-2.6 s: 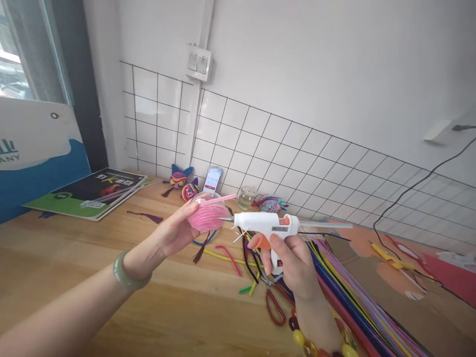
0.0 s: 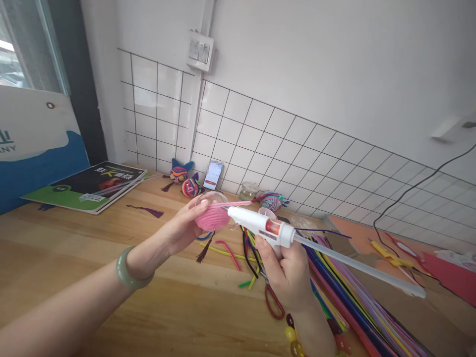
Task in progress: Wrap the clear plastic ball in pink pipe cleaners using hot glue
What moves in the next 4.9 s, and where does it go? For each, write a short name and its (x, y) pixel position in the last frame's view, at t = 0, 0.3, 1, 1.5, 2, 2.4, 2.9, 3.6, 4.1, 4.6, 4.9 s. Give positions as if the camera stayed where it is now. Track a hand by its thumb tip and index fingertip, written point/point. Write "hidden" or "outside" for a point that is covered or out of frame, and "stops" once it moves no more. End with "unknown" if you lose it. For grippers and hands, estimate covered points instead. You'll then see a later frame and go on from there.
clear plastic ball with pink pipe cleaner wrap and tassel: (212, 212) (211, 212) (211, 212) (209, 209) (211, 210) (218, 218) (223, 229) stops
white hot glue gun: (263, 226) (261, 227) (263, 226) (257, 226) (213, 283) (218, 282) stops
left hand: (210, 202)/(219, 197) (210, 202)/(218, 196) (208, 200)/(220, 198) (206, 198)/(215, 196) (207, 198)/(215, 196) (216, 208)/(224, 204) (224, 222)/(229, 211) (221, 225)/(229, 209) (220, 230)/(229, 206) (220, 229)/(230, 207) (219, 228)/(229, 203)
right hand: (258, 239)/(255, 226) (257, 239)/(253, 227) (261, 237)/(256, 229) (266, 230)/(255, 241) (215, 282)/(226, 291) (231, 239)/(234, 231) (250, 228)/(246, 233) (246, 230)/(244, 237) (243, 232)/(243, 240) (241, 232)/(243, 237) (240, 232)/(242, 226)

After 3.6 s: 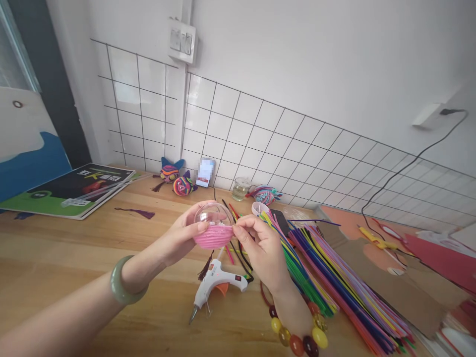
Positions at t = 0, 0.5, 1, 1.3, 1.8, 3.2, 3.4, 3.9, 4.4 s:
left hand: (209, 223)/(218, 205) (208, 227)/(218, 203) (208, 226)/(220, 203) (207, 226)/(219, 200) (205, 218)/(215, 196) (214, 224)/(219, 202) (214, 224)/(219, 202) (221, 225)/(215, 199) (219, 222)/(211, 198)
right hand: (236, 226)/(234, 232) (232, 228)/(233, 235) (230, 228)/(233, 233) (229, 228)/(233, 222) (233, 224)/(223, 214) (229, 222)/(230, 208) stops

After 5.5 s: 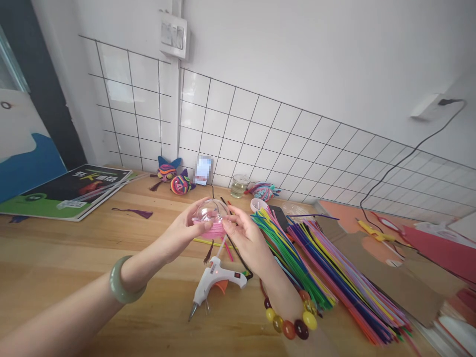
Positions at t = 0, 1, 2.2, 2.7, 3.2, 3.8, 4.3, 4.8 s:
clear plastic ball with pink pipe cleaner wrap and tassel: (210, 219) (207, 218) (207, 218) (207, 218) (207, 217) (205, 215) (202, 211) (196, 201)
white hot glue gun: (210, 277) (210, 277) (210, 277) (210, 277) (210, 277) (210, 277) (210, 276) (211, 254)
left hand: (214, 220)/(211, 199) (216, 224)/(209, 196) (215, 223)/(211, 199) (216, 225)/(210, 198) (217, 227)/(211, 197) (213, 223)/(208, 195) (207, 217)/(205, 190) (197, 204)/(201, 185)
right hand: (223, 220)/(226, 207) (222, 221)/(224, 205) (217, 225)/(221, 207) (217, 228)/(222, 207) (216, 224)/(221, 208) (225, 220)/(225, 209) (221, 290)/(237, 271) (220, 269)/(220, 267)

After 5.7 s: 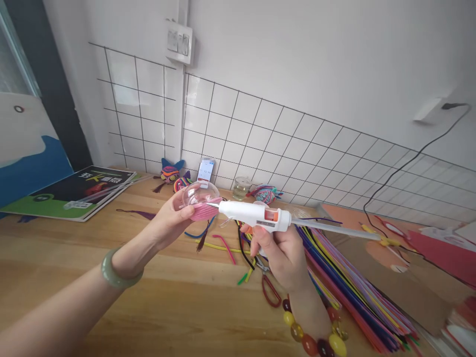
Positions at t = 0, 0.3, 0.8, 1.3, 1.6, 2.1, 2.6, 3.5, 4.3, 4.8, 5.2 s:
clear plastic ball with pink pipe cleaner wrap and tassel: (202, 201) (202, 201) (202, 200) (202, 200) (202, 199) (202, 200) (202, 201) (202, 201) (202, 203) (205, 207) (208, 211)
white hot glue gun: (255, 214) (255, 219) (252, 222) (251, 223) (250, 224) (249, 224) (249, 224) (249, 224) (236, 236) (215, 267) (214, 270)
left hand: (197, 206)/(205, 185) (198, 209)/(204, 184) (198, 209)/(202, 183) (199, 210)/(203, 184) (199, 210)/(202, 183) (198, 209)/(204, 183) (198, 209)/(203, 184) (198, 209)/(204, 184) (199, 204)/(203, 186) (205, 211)/(205, 191) (212, 216)/(209, 193)
right hand: (254, 227)/(249, 227) (249, 233)/(247, 225) (249, 236)/(249, 224) (247, 237)/(249, 225) (247, 239)/(248, 225) (246, 239)/(249, 225) (246, 239)/(249, 225) (246, 239)/(249, 225) (244, 240)/(241, 241) (216, 269)/(221, 271) (216, 267)/(226, 270)

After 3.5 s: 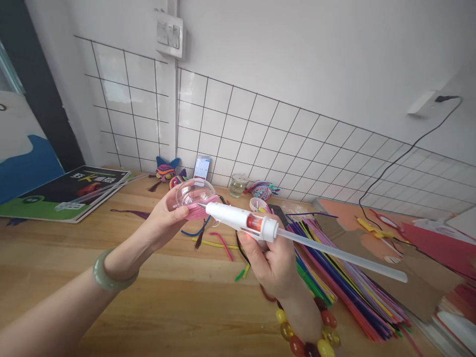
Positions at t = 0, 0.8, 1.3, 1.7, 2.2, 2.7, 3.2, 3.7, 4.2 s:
clear plastic ball with pink pipe cleaner wrap and tassel: (196, 199) (196, 201) (200, 205) (202, 209) (209, 215) (210, 217) (211, 217) (213, 219) (216, 219)
white hot glue gun: (243, 221) (231, 234) (211, 265) stops
left hand: (191, 207)/(198, 182) (192, 202)/(197, 184) (199, 209)/(199, 189) (206, 214)/(203, 190) (213, 227)/(208, 196) (216, 231)/(210, 198) (216, 233)/(211, 199) (218, 242)/(212, 192) (221, 238)/(204, 191)
right hand: (241, 236)/(243, 222) (238, 237)/(236, 239) (212, 267)/(217, 268) (212, 265)/(223, 267) (218, 233)/(225, 202) (216, 232)/(222, 207) (216, 232)/(223, 208) (222, 231)/(227, 209) (231, 220)/(223, 211)

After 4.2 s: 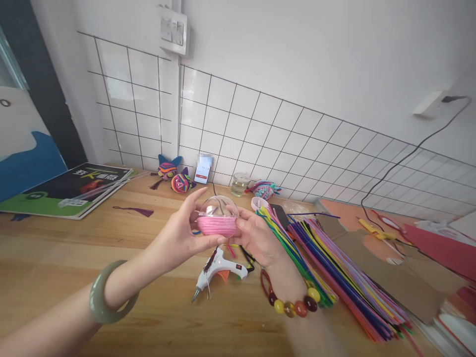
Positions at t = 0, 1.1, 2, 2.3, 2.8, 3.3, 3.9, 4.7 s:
left hand: (224, 237)/(207, 190) (221, 233)/(212, 194) (205, 203)/(211, 198) (203, 204)/(210, 197) (202, 211)/(210, 207) (198, 206)/(203, 207) (203, 212)/(210, 211) (203, 212)/(209, 211)
right hand: (234, 219)/(226, 210) (238, 209)/(221, 216) (232, 211)/(215, 218) (232, 210)/(216, 217) (234, 209)/(218, 214) (237, 208)/(221, 213) stops

